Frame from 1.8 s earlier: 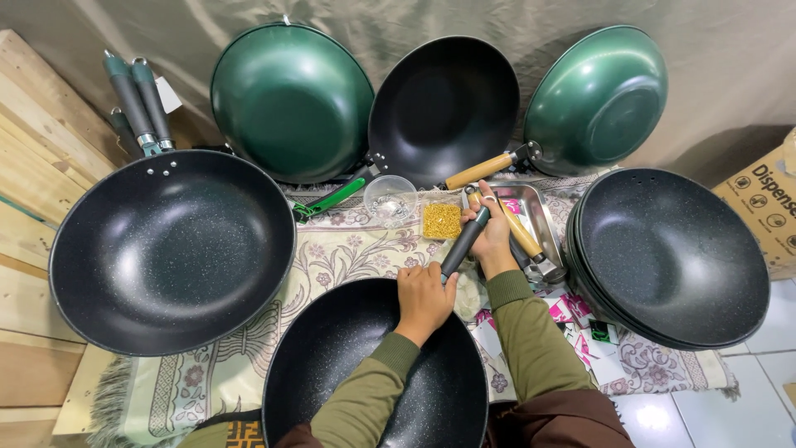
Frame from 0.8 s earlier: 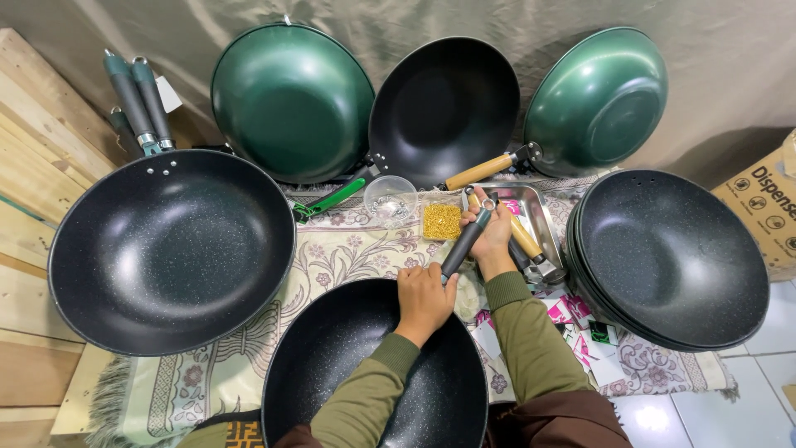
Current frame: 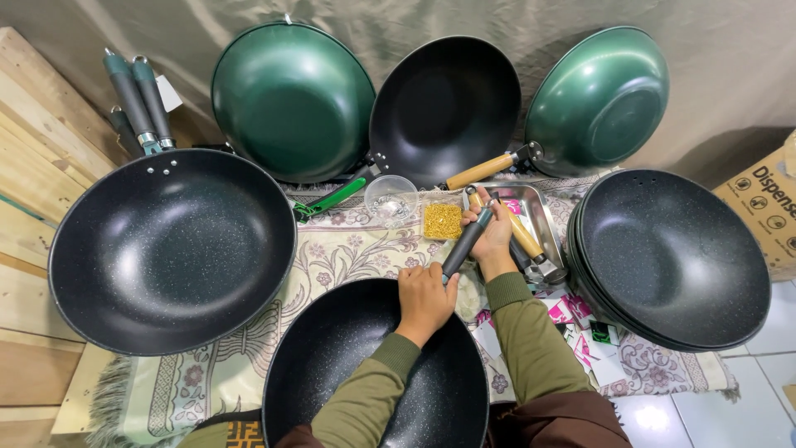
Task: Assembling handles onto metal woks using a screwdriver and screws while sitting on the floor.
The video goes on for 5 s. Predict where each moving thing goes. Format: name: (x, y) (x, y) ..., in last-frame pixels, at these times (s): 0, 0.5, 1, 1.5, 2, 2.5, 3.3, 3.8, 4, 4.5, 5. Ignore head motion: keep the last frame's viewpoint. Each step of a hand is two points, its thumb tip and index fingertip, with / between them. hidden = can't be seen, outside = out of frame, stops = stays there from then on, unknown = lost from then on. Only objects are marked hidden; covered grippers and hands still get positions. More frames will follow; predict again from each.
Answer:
left hand: (460, 274)/(441, 281) (460, 273)/(441, 281) (460, 274)/(441, 282) (461, 274)/(442, 281) (459, 272)/(443, 280) (464, 266)/(447, 266) stops
right hand: (497, 199)/(482, 185) (501, 198)/(483, 185) (495, 198)/(484, 188) (495, 199)/(485, 186) (502, 198)/(490, 205) (503, 201)/(482, 186) (508, 203)/(491, 194) (504, 200)/(484, 192) (504, 201)/(487, 194) (490, 198)/(486, 196) (499, 203)/(483, 187)

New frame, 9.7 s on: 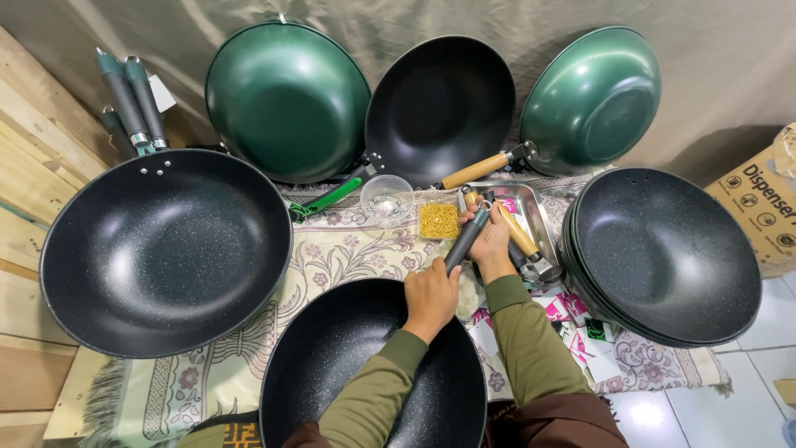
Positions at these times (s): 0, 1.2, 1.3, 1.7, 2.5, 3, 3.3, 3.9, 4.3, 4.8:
right hand: (497, 200)/(480, 195) (499, 198)/(482, 197) (499, 198)/(482, 197) (490, 191)/(476, 199) (497, 199)/(479, 195) (500, 197)/(485, 201) (485, 193)/(481, 203) (482, 196)/(471, 196) (480, 198)/(470, 199) (500, 201)/(474, 193)

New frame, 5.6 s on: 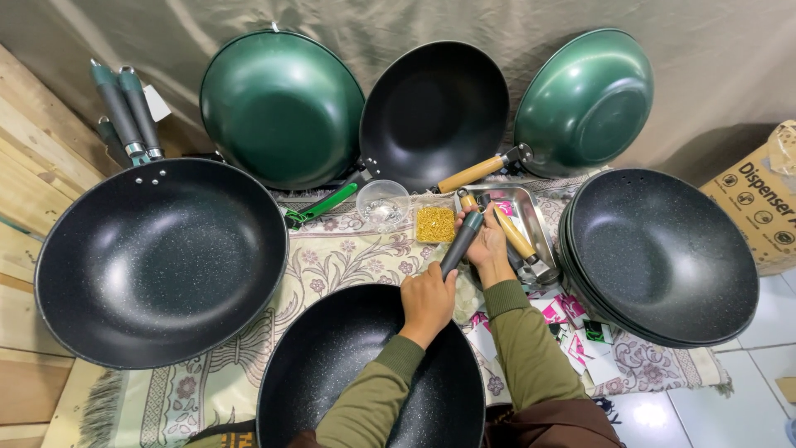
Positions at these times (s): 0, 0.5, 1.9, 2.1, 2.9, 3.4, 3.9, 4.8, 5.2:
black speckled wok: (371, 378) (370, 378) (372, 379) (372, 379) (373, 378) (369, 373) (364, 353) stops
gray and green wok handle: (460, 245) (459, 248) (460, 247) (461, 248) (459, 249) (462, 253) (476, 252) (486, 244) (486, 244)
left hand: (455, 271)/(439, 274) (445, 284)/(436, 283) (445, 283)/(438, 286) (444, 284)/(438, 287) (443, 284)/(438, 284) (447, 286)/(442, 286) (461, 278)/(454, 276) (427, 227)/(426, 232) (433, 224)/(429, 224)
right hand: (496, 202)/(477, 204) (493, 198)/(476, 209) (492, 199)/(479, 208) (489, 198)/(478, 210) (485, 199)/(477, 212) (471, 212)/(476, 229) (495, 206)/(499, 203) (442, 222)/(444, 225) (443, 219)/(441, 222)

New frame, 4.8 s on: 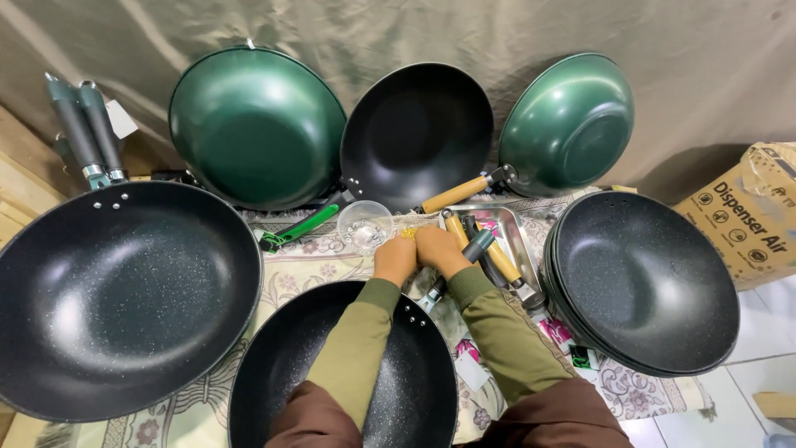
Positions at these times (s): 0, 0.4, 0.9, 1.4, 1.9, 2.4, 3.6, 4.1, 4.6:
thin clear plastic tag fastener: hidden hidden (424, 246) (423, 282) (416, 296) (422, 296) hidden hidden hidden
left hand: (407, 251)/(406, 256) (414, 249)/(410, 249) (429, 261)/(423, 247) (409, 293)/(418, 293) (400, 309)/(409, 312) (397, 308)/(401, 308) (473, 359)/(468, 352) (483, 348)/(476, 347) (431, 318)/(433, 325)
right hand: (423, 245)/(425, 248) (424, 243)/(422, 246) (429, 240)/(428, 236) (430, 267)/(427, 265) (426, 279)/(422, 276) (436, 285)/(435, 280) (482, 347)/(483, 341) (482, 342)/(490, 342) (493, 318)/(498, 316)

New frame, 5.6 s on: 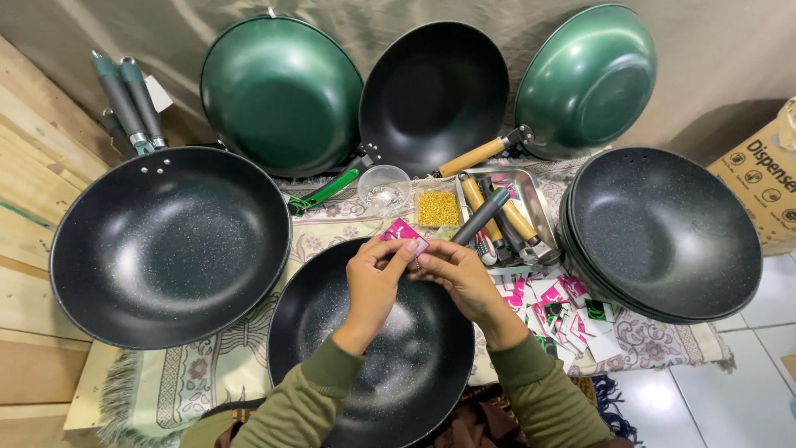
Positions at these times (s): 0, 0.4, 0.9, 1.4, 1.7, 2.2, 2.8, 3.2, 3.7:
pink and white paper tag: (403, 238) (398, 234) (399, 236) (418, 249) (422, 253) (427, 250) (429, 262) (433, 268) (435, 269)
thin clear plastic tag fastener: hidden (421, 252) (439, 245) (448, 244) (446, 245) hidden hidden hidden hidden
left hand: (417, 245)/(413, 244) (411, 243)/(407, 241) (411, 247)/(408, 243) (429, 260)/(425, 259) (430, 264)/(429, 264) (429, 270)/(426, 255) (434, 273)/(419, 245) stops
right hand: (421, 256)/(415, 250) (429, 260)/(423, 256) (459, 248)/(462, 243) (473, 224)/(476, 228) (459, 229)/(461, 229) (440, 248)/(441, 236) (430, 247)/(429, 244) stops

